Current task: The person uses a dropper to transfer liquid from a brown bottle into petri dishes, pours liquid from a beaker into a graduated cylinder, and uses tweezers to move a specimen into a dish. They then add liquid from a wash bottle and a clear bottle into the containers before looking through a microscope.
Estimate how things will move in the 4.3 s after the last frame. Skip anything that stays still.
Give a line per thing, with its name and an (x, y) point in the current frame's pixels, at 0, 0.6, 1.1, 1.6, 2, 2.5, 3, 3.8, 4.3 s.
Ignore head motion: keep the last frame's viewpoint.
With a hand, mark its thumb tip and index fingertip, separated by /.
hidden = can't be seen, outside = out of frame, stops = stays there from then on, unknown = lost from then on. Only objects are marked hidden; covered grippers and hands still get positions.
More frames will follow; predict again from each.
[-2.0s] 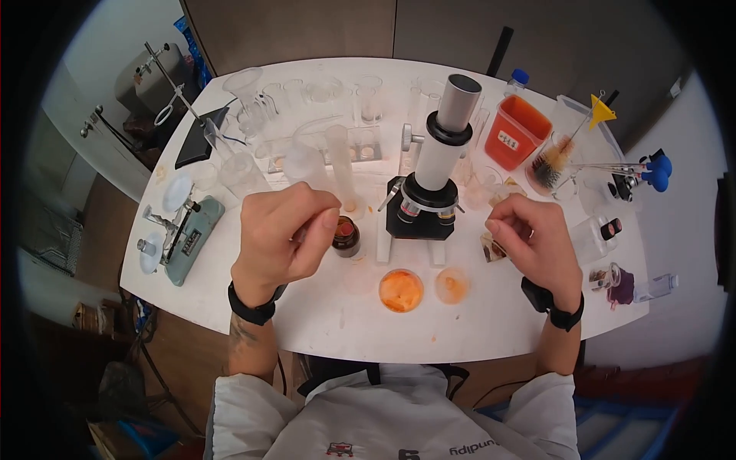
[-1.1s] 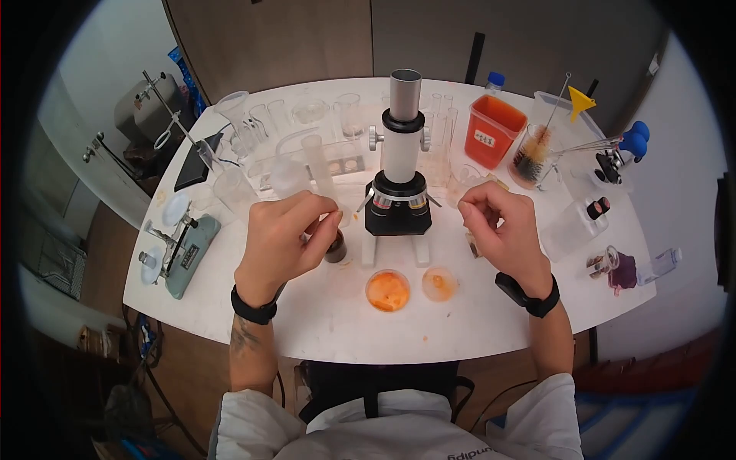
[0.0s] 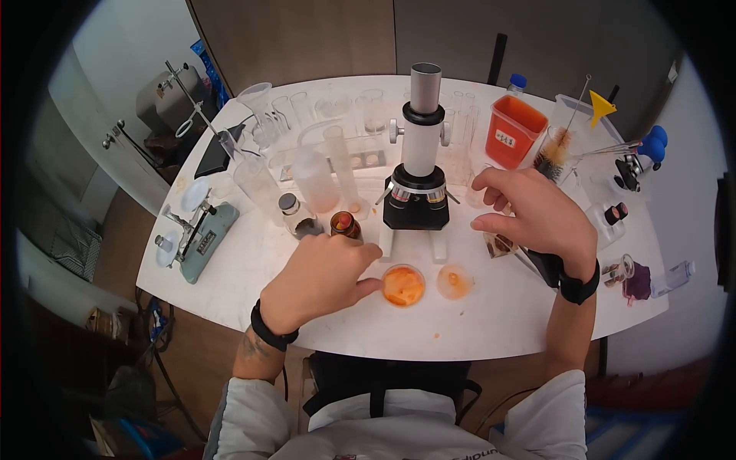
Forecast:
glass dropper with red bulb: (343, 224) (343, 224) (343, 224) (339, 216) (337, 209) (339, 215) (337, 216) (337, 217) (401, 246)
left hand: (377, 283)/(369, 261) (375, 298)/(363, 283) (374, 296)/(371, 276) (339, 227)/(338, 200) (335, 211)/(337, 201) (334, 209)/(336, 203) (335, 205)/(333, 202) (327, 206)/(327, 194) (385, 240)/(390, 224)
right hand: (479, 225)/(483, 194) (479, 227)/(484, 195) (477, 228)/(483, 196) (479, 228)/(485, 196) (482, 228)/(488, 195) (483, 228)/(490, 197) (484, 229)/(490, 197) (487, 230)/(495, 198) (499, 216)/(500, 193)

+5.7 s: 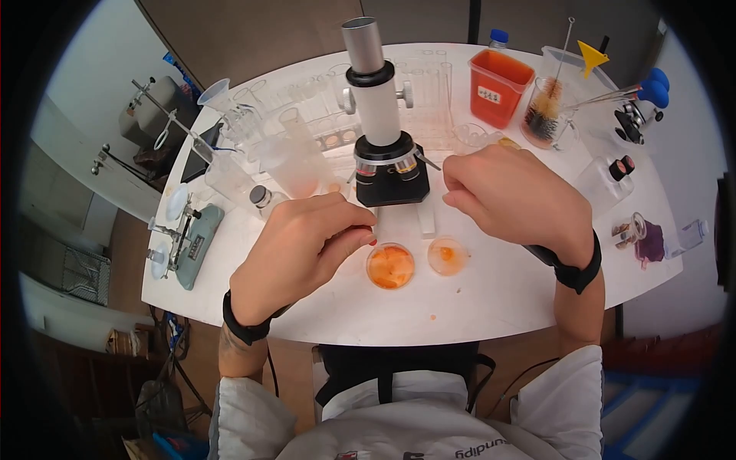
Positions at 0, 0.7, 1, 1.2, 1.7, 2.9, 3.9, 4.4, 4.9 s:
glass dropper with red bulb: (374, 243) (360, 247) (363, 247) (361, 248) (363, 240) (440, 249) (365, 251) (368, 250) (289, 200)
left hand: (363, 237)/(367, 224) (363, 245)/(362, 233) (365, 242)/(364, 231) (363, 241)/(361, 232) (359, 235)/(360, 224) (431, 247)/(433, 234) (360, 248)/(360, 235) (367, 247)/(367, 234) (261, 184)/(263, 174)
right hand: (456, 195)/(466, 190) (384, 226)/(406, 220) (385, 223)/(406, 218) (386, 222)/(407, 218) (392, 215)/(411, 210) (412, 187)/(432, 183) (406, 190)/(429, 187) (407, 188)/(432, 188) (411, 188)/(437, 187)

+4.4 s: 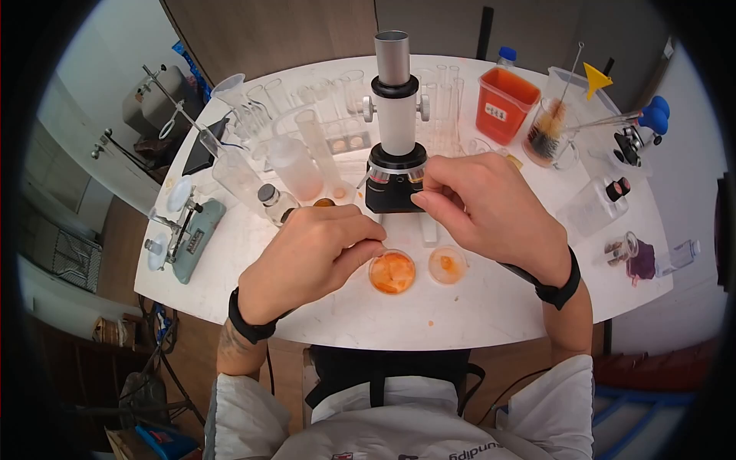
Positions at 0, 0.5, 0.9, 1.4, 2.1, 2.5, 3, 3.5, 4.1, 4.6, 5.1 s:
glass dropper with red bulb: (379, 254) (311, 201) (302, 196) (319, 205) (324, 210) (325, 209) (327, 200) stops
translucent plastic wash bottle: (296, 168) (296, 168) (296, 168) (296, 168) (296, 168) (296, 168) (296, 168) (296, 168) (296, 168) (293, 163) (209, 145)
left hand: (377, 251)/(379, 239) (279, 183)/(281, 172) (286, 177)/(287, 170) (312, 191)/(316, 184) (320, 201)/(326, 189) (319, 199)/(325, 187) (309, 207)/(290, 208) (300, 249)/(284, 253) (277, 151)/(261, 125) (286, 151)/(276, 125) (195, 118)/(175, 116)
right hand: (421, 198)/(444, 199) (424, 198)/(448, 198) (426, 197)/(448, 196) (426, 200)/(446, 198) (426, 200)/(447, 199) (425, 201)/(447, 199) (430, 203)/(453, 201) (467, 204)/(476, 197) (467, 224)/(471, 198) (475, 224)/(478, 194) (463, 221)/(467, 191)

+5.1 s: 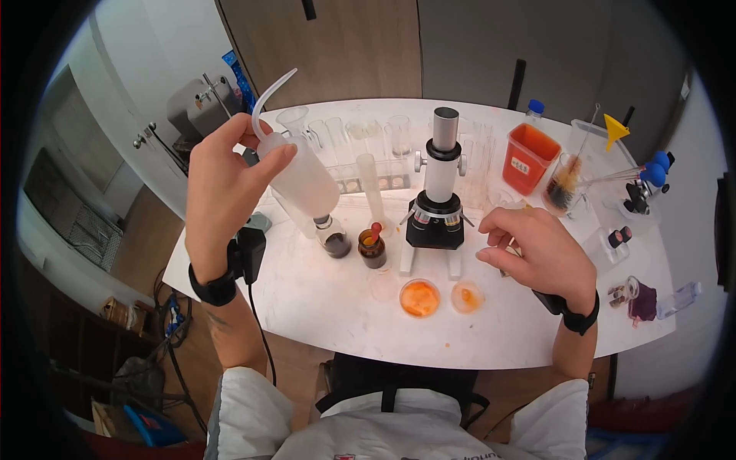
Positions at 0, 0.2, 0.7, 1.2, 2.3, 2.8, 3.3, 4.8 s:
translucent plastic wash bottle: (299, 175) (341, 265) (444, 307) (485, 337) (483, 327) (482, 326) (488, 321) (479, 304)
left hand: (285, 148)/(264, 141) (364, 227)/(331, 212) (464, 292)/(410, 282) (361, 299)/(355, 297) (365, 291)/(375, 283) stops
right hand: (484, 258)/(489, 236) (432, 290)/(439, 236) (430, 337)/(471, 274) (476, 366)/(486, 317) (475, 351)/(485, 305) (474, 349)/(485, 305) (482, 345)/(487, 299) (474, 325)/(479, 286)

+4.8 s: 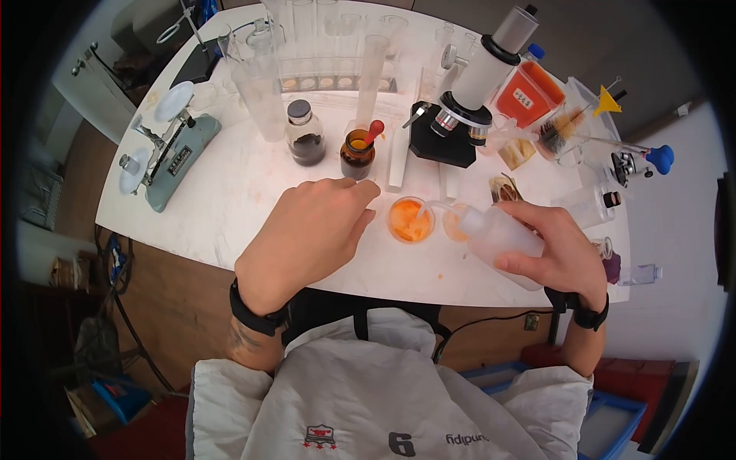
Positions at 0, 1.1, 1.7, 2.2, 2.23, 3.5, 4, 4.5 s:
translucent plastic wash bottle: (503, 238) (304, 29) (326, 75) (326, 94) stops
clear glass bottle of dark liquid: (305, 136) (305, 136) (305, 136) (305, 136) (305, 136) (305, 136) (309, 141) (319, 152)
left hand: (360, 217)/(364, 199) (342, 18)/outside (334, 74)/(318, 39) (331, 96)/(317, 57) (331, 97)/(317, 58) (330, 60)/(310, 43) (311, 127)/(316, 102) (313, 139)/(317, 108)
right hand: (498, 262)/(500, 217) (520, 209)/(555, 137) (606, 183)/(615, 158) (591, 161)/(600, 143) (592, 162)/(600, 144) (595, 175)/(603, 157) (573, 186)/(582, 163) (441, 222)/(450, 186)

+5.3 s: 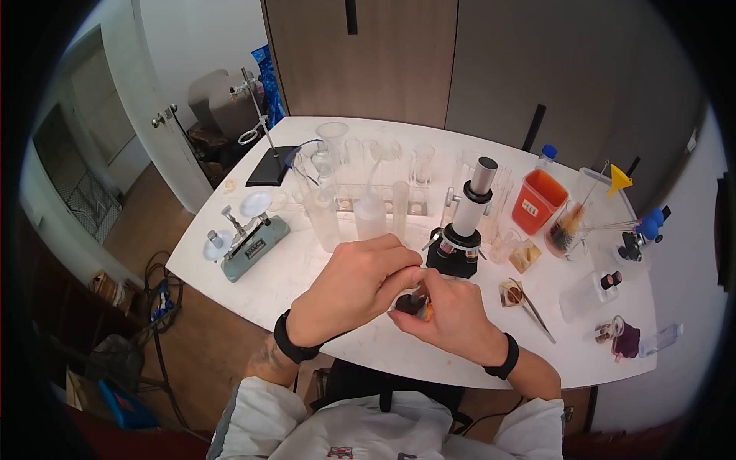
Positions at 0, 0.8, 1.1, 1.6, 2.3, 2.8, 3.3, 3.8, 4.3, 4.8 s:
clear glass bottle of dark liquid: (411, 298) (417, 293) (437, 284) (453, 281) (453, 276) (448, 285) (444, 286) (438, 280) stops
large translucent graduated cylinder: (323, 220) (323, 220) (323, 220) (323, 220) (322, 213) (352, 259) (383, 282) (380, 286) stops
left hand: (416, 276)/(415, 266) (356, 252)/(350, 264) (354, 264)/(349, 267) (343, 239)/(330, 227) (334, 221)/(308, 192) (367, 284)/(348, 236) (386, 308)/(386, 259) stops
right hand: (394, 313)/(415, 284) (398, 320)/(422, 288) (420, 309)/(445, 278) (437, 305)/(463, 277) (437, 306)/(461, 273) (431, 312)/(451, 269) (434, 314)/(434, 273) (436, 306)/(426, 258) (432, 306)/(421, 254) (435, 305)/(422, 254)

